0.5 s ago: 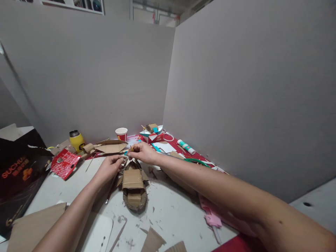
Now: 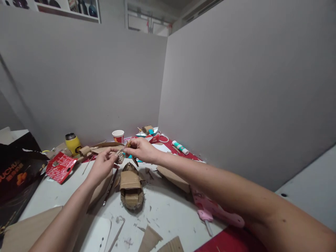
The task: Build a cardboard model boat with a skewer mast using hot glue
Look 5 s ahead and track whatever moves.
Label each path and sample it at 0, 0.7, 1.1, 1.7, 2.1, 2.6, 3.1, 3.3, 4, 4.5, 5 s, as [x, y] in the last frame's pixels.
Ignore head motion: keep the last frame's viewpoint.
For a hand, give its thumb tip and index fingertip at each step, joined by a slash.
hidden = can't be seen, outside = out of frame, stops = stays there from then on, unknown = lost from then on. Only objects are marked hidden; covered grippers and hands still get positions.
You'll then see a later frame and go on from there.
tied wooden skewers with cardboard paddles: [125, 153] [148, 153] [147, 151] [146, 151] [146, 152] [146, 152] [147, 152] [144, 151] [142, 152] [125, 139] [125, 137]
left hand: [123, 153]/[121, 152] [143, 159]/[137, 159] [135, 155]/[135, 156] [135, 159]/[135, 159] [135, 161]/[137, 162] [139, 166]/[139, 161] [142, 170]/[140, 161] [138, 165]/[137, 159] [142, 165]/[139, 167] [128, 152]/[129, 150] [127, 152]/[127, 149]
right hand: [124, 151]/[127, 155] [146, 152]/[146, 153] [143, 150]/[146, 153] [143, 149]/[147, 152] [143, 148]/[146, 151] [143, 147]/[148, 151] [142, 148]/[145, 151] [141, 148]/[146, 151] [139, 151]/[140, 154] [138, 158]/[134, 150] [134, 157]/[132, 162]

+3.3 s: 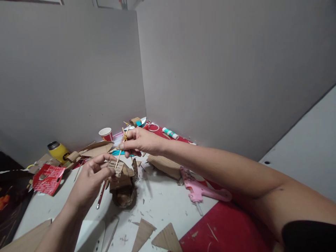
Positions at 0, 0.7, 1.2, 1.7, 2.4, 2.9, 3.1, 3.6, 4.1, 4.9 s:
tied wooden skewers with cardboard paddles: [122, 151] [121, 153] [101, 143] [100, 141] [115, 144] [120, 147] [120, 147] [123, 145] [124, 142] [128, 142]
left hand: [118, 167]/[117, 162] [121, 167]/[121, 169] [105, 156]/[107, 153] [102, 157]/[104, 154] [114, 161]/[114, 154] [117, 162]/[109, 153] [117, 164]/[112, 151] [112, 169]/[111, 154] [101, 155]/[101, 162] [117, 160]/[117, 162]
right hand: [118, 149]/[124, 151] [118, 153]/[120, 155] [119, 159]/[115, 151] [115, 159]/[112, 165] [113, 153]/[111, 158] [111, 159]/[115, 158] [114, 157]/[116, 158] [117, 153]/[118, 155] [117, 147]/[118, 148] [123, 143]/[127, 147]

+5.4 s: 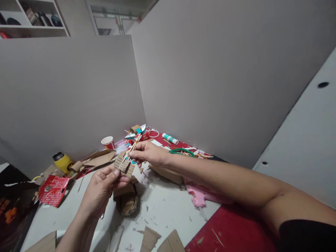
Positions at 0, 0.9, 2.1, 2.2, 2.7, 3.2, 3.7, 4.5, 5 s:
brown cardboard model boat: [126, 196] [126, 196] [126, 196] [126, 196] [126, 196] [126, 196] [126, 196] [129, 191] [125, 183]
tied wooden skewers with cardboard paddles: [131, 151] [119, 157] [117, 168] [118, 168] [118, 170] [120, 169] [117, 170] [119, 171] [117, 163]
left hand: [123, 170]/[123, 171] [118, 167]/[116, 157] [114, 172]/[117, 170] [114, 173]/[119, 172] [115, 177]/[118, 181] [112, 175]/[108, 183] [121, 205]/[113, 210] [133, 202]/[127, 203] [126, 197]/[124, 199]
right hand: [126, 155]/[131, 158] [118, 163]/[118, 166] [122, 167]/[124, 168] [122, 168]/[124, 169] [124, 173]/[125, 173] [126, 174]/[126, 174] [124, 172]/[124, 167] [118, 171]/[118, 173] [120, 164]/[119, 166]

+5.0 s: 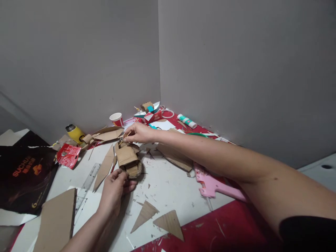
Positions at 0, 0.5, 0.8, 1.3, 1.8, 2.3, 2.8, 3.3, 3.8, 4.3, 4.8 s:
brown cardboard model boat: [128, 160] [123, 153] [124, 153] [124, 152] [125, 153] [125, 154] [118, 149] [121, 140] [137, 125] [152, 97] [158, 93]
tied wooden skewers with cardboard paddles: [122, 140] [123, 130] [121, 132] [121, 133] [120, 133] [118, 136] [109, 134] [109, 133] [124, 118] [142, 89] [149, 83]
left hand: [129, 172]/[127, 174] [121, 164]/[123, 162] [122, 163]/[122, 161] [123, 163]/[125, 162] [126, 166]/[125, 157] [126, 164]/[124, 155] [120, 161]/[120, 156] [127, 149]/[124, 149] [141, 150]/[141, 152] [146, 154]/[145, 167] [152, 158]/[152, 165]
right hand: [124, 141]/[124, 143] [122, 131]/[123, 135] [123, 133]/[122, 137] [123, 135]/[122, 138] [122, 136]/[121, 137] [122, 139]/[119, 137] [131, 133]/[135, 140] [130, 146]/[130, 154] [149, 128]/[150, 132] [164, 94]/[164, 98] [170, 90]/[170, 94]

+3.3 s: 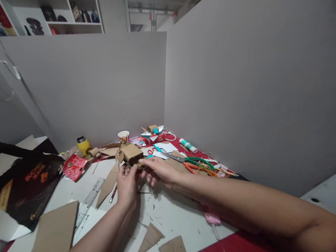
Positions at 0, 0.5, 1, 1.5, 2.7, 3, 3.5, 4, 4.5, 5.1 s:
brown cardboard model boat: [132, 155] [146, 143] [161, 120] [166, 118] [168, 116] [165, 117] [164, 119] [162, 121] stops
tied wooden skewers with cardboard paddles: [123, 146] [136, 135] [153, 114] [159, 110] [162, 107] [160, 110] [159, 111] stops
left hand: [138, 164]/[133, 163] [150, 167]/[149, 169] [154, 171]/[152, 184] [159, 176]/[158, 183] [158, 175]/[154, 190] [161, 177]/[158, 186] [159, 178]/[154, 186] [158, 177]/[153, 189] [164, 181]/[159, 189] [164, 182]/[165, 185]
right hand: [140, 161]/[140, 169] [157, 146]/[158, 150] [171, 120]/[171, 123] [176, 117]/[175, 120] [177, 116]/[176, 118] [170, 117]/[170, 119] unknown

